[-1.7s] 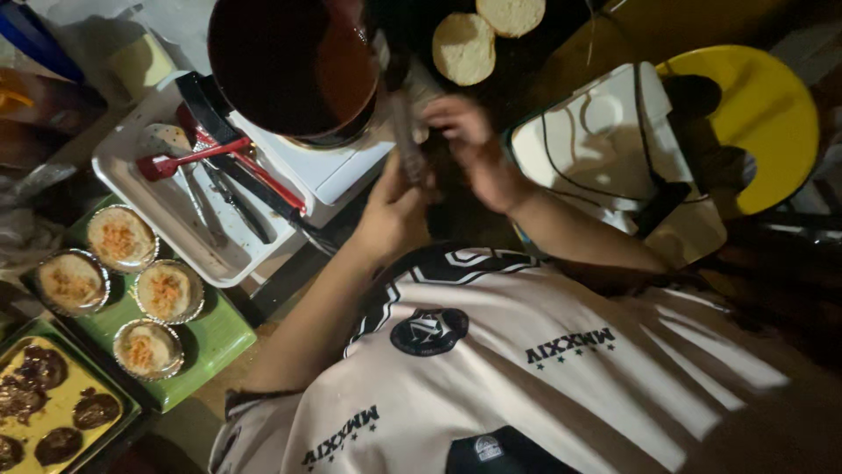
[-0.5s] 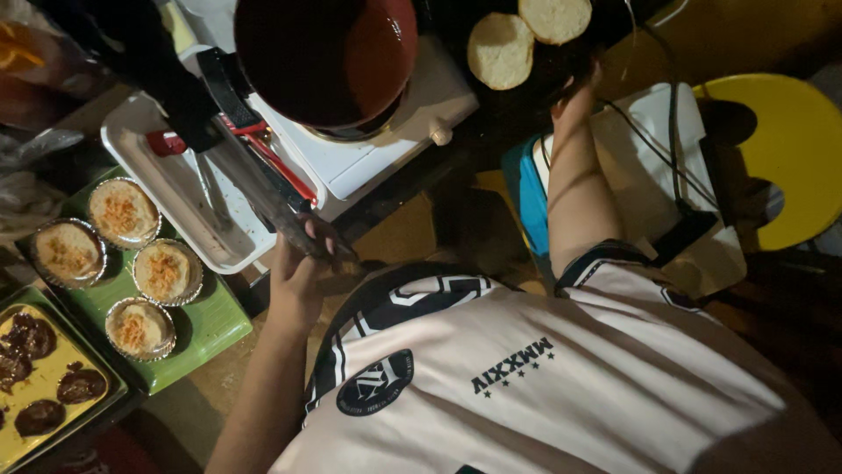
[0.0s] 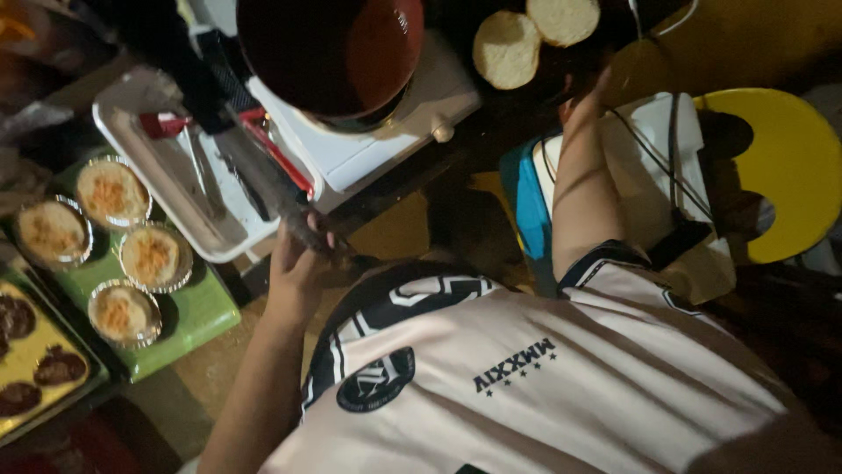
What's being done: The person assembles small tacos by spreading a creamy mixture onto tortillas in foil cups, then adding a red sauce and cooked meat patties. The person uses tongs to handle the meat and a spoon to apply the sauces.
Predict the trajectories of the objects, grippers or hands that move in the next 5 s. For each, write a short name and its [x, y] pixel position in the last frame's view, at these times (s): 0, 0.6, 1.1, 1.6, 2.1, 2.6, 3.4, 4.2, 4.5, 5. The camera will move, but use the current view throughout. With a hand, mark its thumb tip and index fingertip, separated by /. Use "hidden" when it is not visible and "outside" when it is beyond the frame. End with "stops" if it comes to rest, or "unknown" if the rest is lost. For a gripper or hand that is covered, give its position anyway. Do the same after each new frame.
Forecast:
metal tongs with black tips: [243, 158] [256, 153] [315, 109] [291, 133] [387, 91] [371, 70] [371, 43] [309, 125] [341, 157] [255, 202]
yellow tray: [29, 358] [29, 358] [29, 358] [29, 358] [29, 358] [29, 358] [29, 358] [29, 358] [47, 335] [91, 312]
left hand: [325, 256]/[315, 225] [339, 249]/[327, 218] [374, 208]/[351, 169] [325, 231]/[315, 196] [327, 262]/[317, 218] [274, 333]/[266, 313] [265, 326]/[253, 309] [112, 342]/[83, 331] [122, 318]/[102, 304] [139, 298]/[152, 292]
right hand: [579, 79]/[593, 71] [590, 64]/[608, 50] [632, 38]/[655, 12] [500, 142]/[499, 120] [389, 154]/[389, 139] [410, 130]/[409, 87] [414, 107]/[412, 64] [348, 189]/[339, 143] [359, 218]/[362, 174] [300, 254]/[283, 213]

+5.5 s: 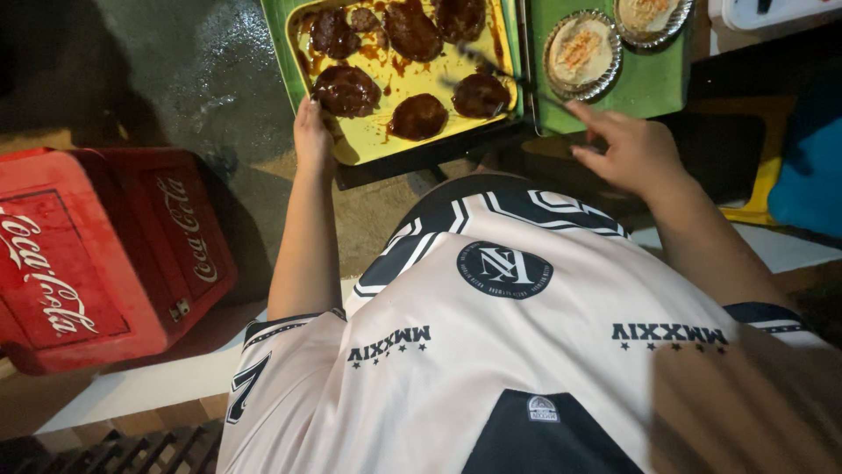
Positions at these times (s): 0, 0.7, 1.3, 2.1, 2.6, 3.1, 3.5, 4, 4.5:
metal tongs with black tips: [520, 82] [506, 46] [555, 4] outside outside [496, 43] outside outside outside
yellow tray: [401, 72] [388, 68] [403, 60] [392, 55] [401, 58] [384, 60] [376, 52] [356, 67] [352, 68]
sauce-glazed meat patty: [459, 17] [459, 17] outside outside hidden hidden hidden hidden hidden
left hand: [312, 101]/[322, 87] [286, 124]/[299, 113] [291, 118]/[300, 100] [280, 108]/[297, 104] [285, 114]/[296, 92] [276, 126]/[285, 106] [273, 126]/[284, 108] [268, 149]/[274, 126] [267, 152]/[271, 127]
right hand: [577, 152]/[573, 100] [567, 97]/[563, 45] [612, 65]/[593, 34] [629, 49]/[629, 5] [615, 39]/outside [557, 98]/[547, 52] [645, 22]/outside outside outside

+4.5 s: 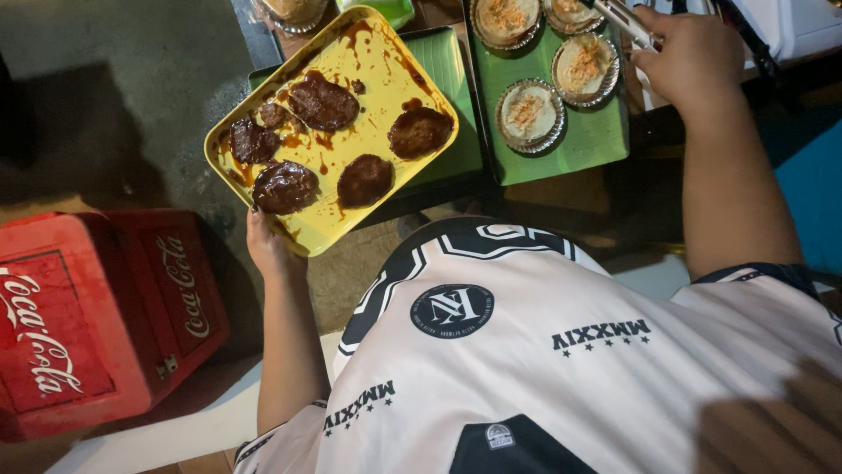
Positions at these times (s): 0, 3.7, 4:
metal tongs with black tips: [618, 16] hidden [419, 95]
yellow tray: [331, 132] [356, 130] [356, 130]
left hand: [258, 208]/[263, 186] outside outside
right hand: [638, 59]/[644, 16] outside outside

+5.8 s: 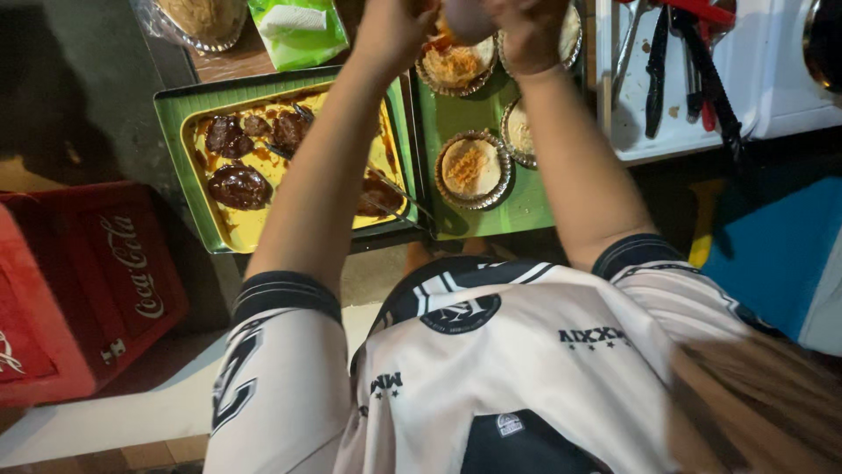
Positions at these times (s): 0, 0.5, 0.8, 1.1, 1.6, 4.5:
sauce squeeze bottle with yellow cap: [470, 16] [490, 22] [497, 45] [513, 112] [489, 111] [566, 25]
left hand: [447, 9]/[443, 1] [452, 16]/outside [461, 28]/[454, 27] [443, 168]/[447, 158] [433, 171]/[437, 158] [510, 26]/[515, 18]

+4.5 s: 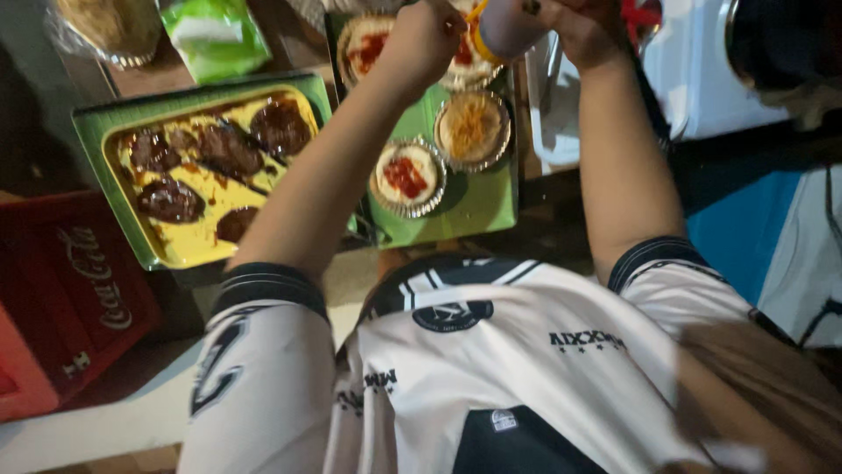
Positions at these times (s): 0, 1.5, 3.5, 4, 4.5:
sauce squeeze bottle with yellow cap: [516, 24] [517, 48] hidden hidden hidden
left hand: [461, 26]/[466, 17] [454, 87]/[457, 80] [339, 199]/[291, 172] [269, 339]/[227, 340] [209, 249]/[163, 236]
right hand: [541, 10]/outside [534, 38]/[537, 5] outside unknown

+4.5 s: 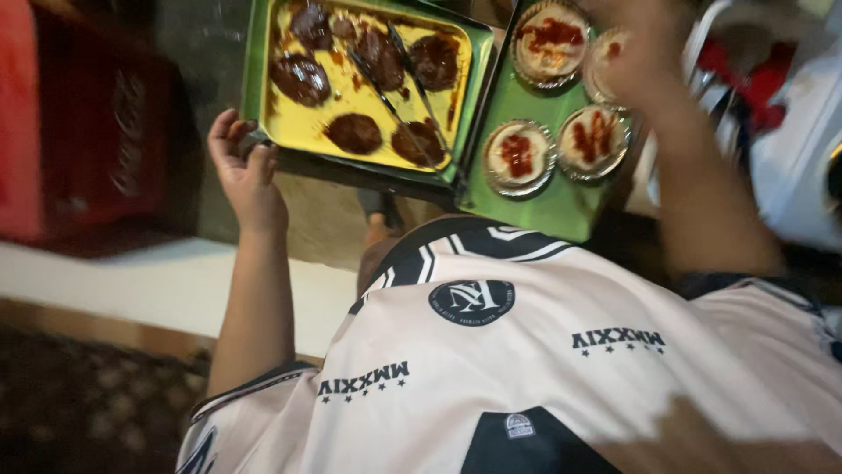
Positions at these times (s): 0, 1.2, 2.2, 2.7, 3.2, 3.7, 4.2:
metal tongs with black tips: [405, 99] [441, 112] [424, 124] [454, 150] [470, 146] [593, 142] [693, 139]
yellow tray: [366, 86] [388, 90] [367, 92] [372, 97] [369, 79] [364, 67] [359, 75]
sauce-glazed meat patty: [380, 59] [380, 59] [378, 46] [393, 84] [398, 60] hidden hidden
left hand: [265, 147]/[230, 114] [311, 84]/[323, 73] [283, 100]/[298, 71] [280, 103]/[297, 71] [275, 91]/[287, 69] [268, 102]/[279, 82] [265, 118]/[271, 90]
right hand: [585, 50]/[595, 5] [484, 198]/[506, 156] [489, 194]/[497, 164] [507, 222]/[507, 196] [535, 218]/[547, 185] [722, 168]/[744, 179] [688, 159]/[707, 146]

